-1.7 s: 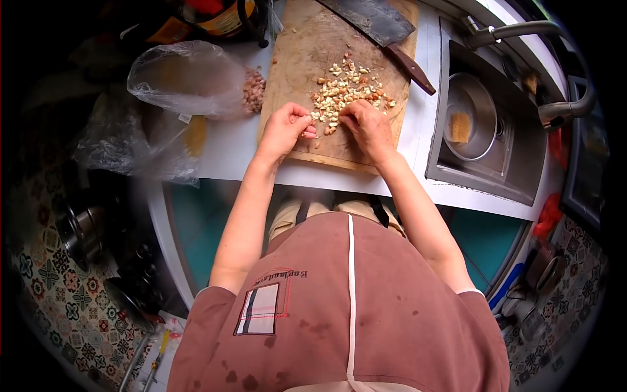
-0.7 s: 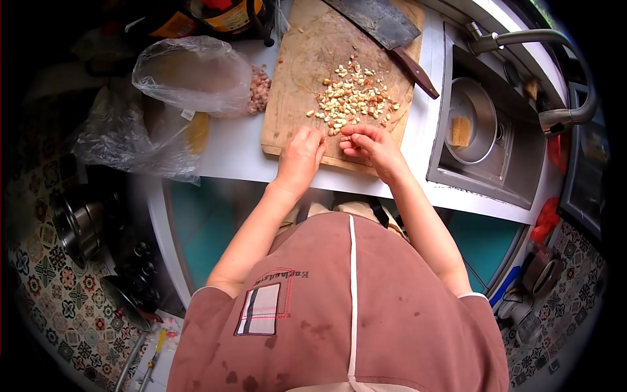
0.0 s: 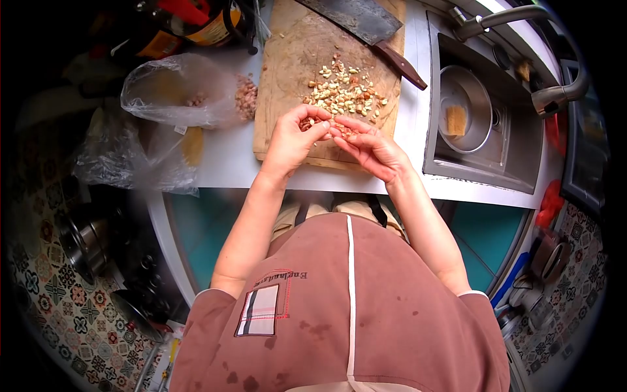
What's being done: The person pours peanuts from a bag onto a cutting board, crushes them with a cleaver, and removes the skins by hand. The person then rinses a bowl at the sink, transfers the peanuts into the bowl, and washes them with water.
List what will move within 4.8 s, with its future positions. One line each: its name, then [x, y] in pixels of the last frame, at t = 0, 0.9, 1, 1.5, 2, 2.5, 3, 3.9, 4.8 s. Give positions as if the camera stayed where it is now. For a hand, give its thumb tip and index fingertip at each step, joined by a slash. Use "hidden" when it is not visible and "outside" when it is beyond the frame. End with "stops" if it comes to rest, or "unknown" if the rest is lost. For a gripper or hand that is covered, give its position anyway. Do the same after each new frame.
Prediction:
handful of reddish peanut skins: [344, 131] [354, 122] [359, 131] [367, 128] [359, 127] [351, 127] [342, 126] hidden hidden
left hand: [329, 123]/[329, 116] [322, 129]/[323, 123] [322, 129]/[323, 123] [324, 129]/[324, 124] [324, 128]/[325, 122] [329, 123]/[330, 117] [329, 104]/[337, 103] [380, 135]/[387, 130] [445, 266]/[444, 264]
right hand: [351, 136]/[337, 119] [356, 122]/[349, 111] [358, 120]/[351, 112] [363, 115]/[356, 107] [358, 119]/[356, 113] [353, 120]/[350, 109] [358, 109]/[342, 107] [377, 111]/[365, 100] [439, 261]/[437, 254]

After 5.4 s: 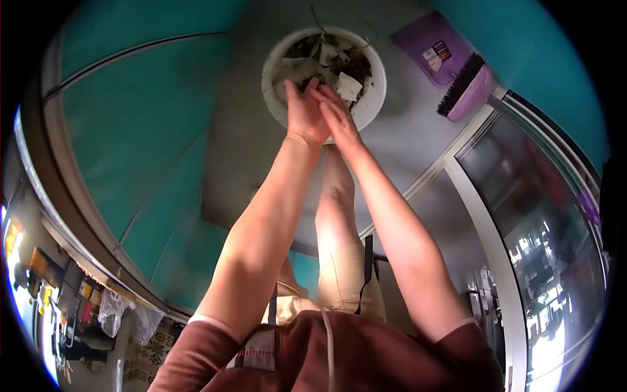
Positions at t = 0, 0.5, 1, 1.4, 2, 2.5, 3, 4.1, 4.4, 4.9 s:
left hand: [283, 84]/[316, 78] [284, 116]/[304, 111] [229, 155]/[227, 154] [231, 148]/[227, 150] [230, 148]/[228, 146] [255, 163]/[254, 163] outside [103, 290]/[100, 287] stops
right hand: [324, 102]/[321, 87] [346, 95]/[349, 83] [263, 213]/[258, 210] [264, 211]/[263, 207] [265, 208]/[264, 207] [282, 190]/[279, 187] [91, 341]/[64, 330] [103, 302]/[101, 297] [99, 301]/[98, 296] [97, 294]/[96, 289]

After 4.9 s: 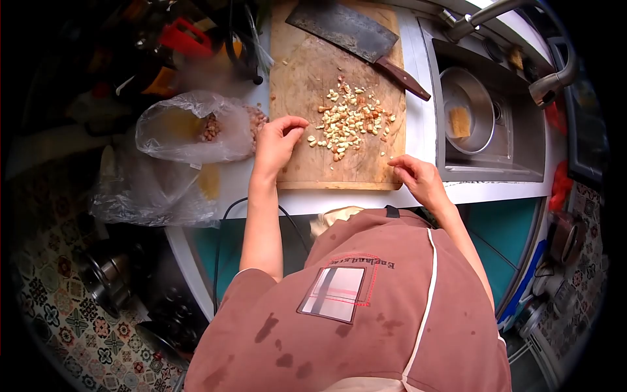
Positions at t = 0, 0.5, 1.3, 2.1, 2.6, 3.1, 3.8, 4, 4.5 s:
pale peanut piece: hidden hidden hidden hidden hidden [328, 114] [348, 122] [349, 127] [344, 131]
left hand: [300, 129]/[304, 125] [303, 119]/[305, 115] [307, 111]/[310, 107] [293, 98]/[290, 97] [319, 109]/[319, 105] [320, 111]/[323, 109] [337, 120]/[340, 119] [342, 123]/[345, 120] [342, 123]/[342, 123]
right hand: [399, 170]/[394, 163] [390, 164]/[386, 160] [393, 161]/[388, 155] [399, 167]/[394, 160] [399, 168]/[395, 162] [359, 131]/[353, 122] [355, 122]/[355, 118] [357, 124]/[359, 119] [353, 130]/[357, 122]

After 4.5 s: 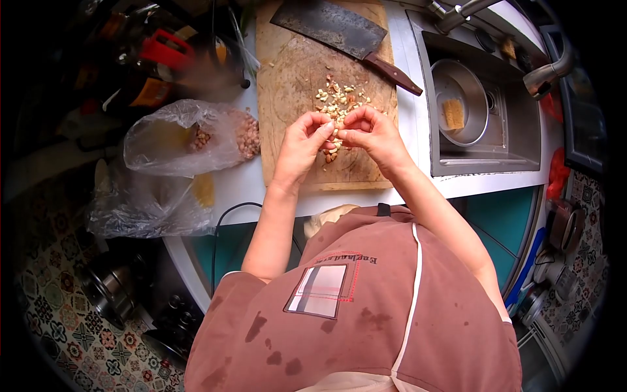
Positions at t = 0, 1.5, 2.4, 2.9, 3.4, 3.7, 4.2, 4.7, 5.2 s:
pale peanut piece: hidden hidden hidden hidden [333, 113] [343, 121] [341, 127] [305, 118] hidden
left hand: [332, 125]/[332, 124] [305, 111]/[306, 113] [302, 120]/[303, 118] [310, 112]/[312, 114] [329, 111]/[332, 112] [339, 120]/[340, 120] [340, 126]/[340, 127] [301, 117]/[302, 115] [336, 92]/[337, 90]
right hand: [343, 132]/[347, 123] [384, 150]/[379, 148] [379, 154]/[375, 150] [381, 154]/[376, 151] [365, 134]/[359, 128] [350, 126]/[346, 123] [345, 133]/[346, 128] [375, 139]/[370, 130] [379, 157]/[377, 157]

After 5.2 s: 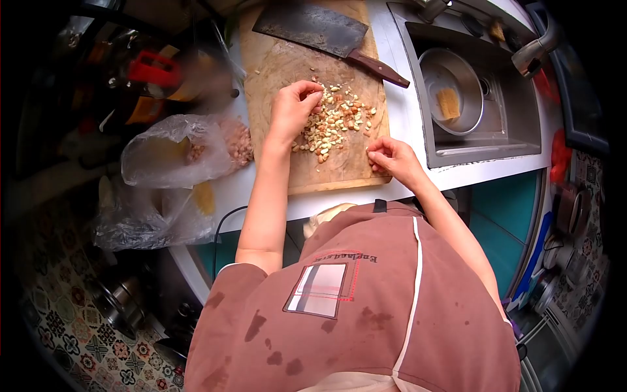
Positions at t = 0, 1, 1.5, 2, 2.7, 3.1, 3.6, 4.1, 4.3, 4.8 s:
left hand: [321, 93]/[323, 90] [336, 95]/[337, 91] [323, 106]/[323, 103] [329, 122]/[332, 116] [326, 109]/[323, 105] [330, 107]/[332, 104] [324, 118]/[325, 117] [324, 127]/[326, 121] [310, 121]/[317, 115] [316, 115]/[318, 111]
right hand: [371, 154]/[370, 154] [370, 153]/[369, 152] [363, 139]/[360, 137] [339, 124]/[335, 120] [357, 131]/[352, 124] [363, 137]/[356, 131] [348, 125]/[342, 117] [345, 121]/[339, 118] [352, 116]/[345, 108] [369, 120]/[365, 114]

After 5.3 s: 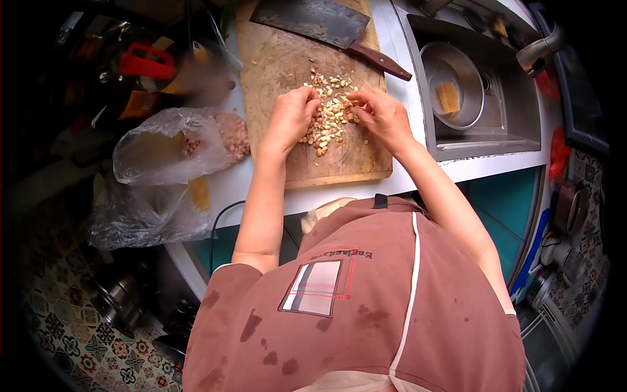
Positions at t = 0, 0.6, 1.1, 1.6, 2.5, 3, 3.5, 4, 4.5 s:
left hand: [316, 100]/[314, 102] [318, 109]/[323, 104] [327, 103]/[329, 100] [316, 63]/[314, 59] [313, 93]/[312, 89] [295, 77]/[299, 75] [303, 61]/[304, 60] [311, 66]/[310, 68] [323, 82]/[323, 76]
right hand: [357, 109]/[353, 100] [341, 109]/[342, 107] [343, 116]/[332, 108] [388, 127]/[378, 122] [349, 112]/[344, 103] [378, 121]/[374, 115] [386, 131]/[382, 124] [382, 128]/[377, 122] [376, 129]/[371, 123]

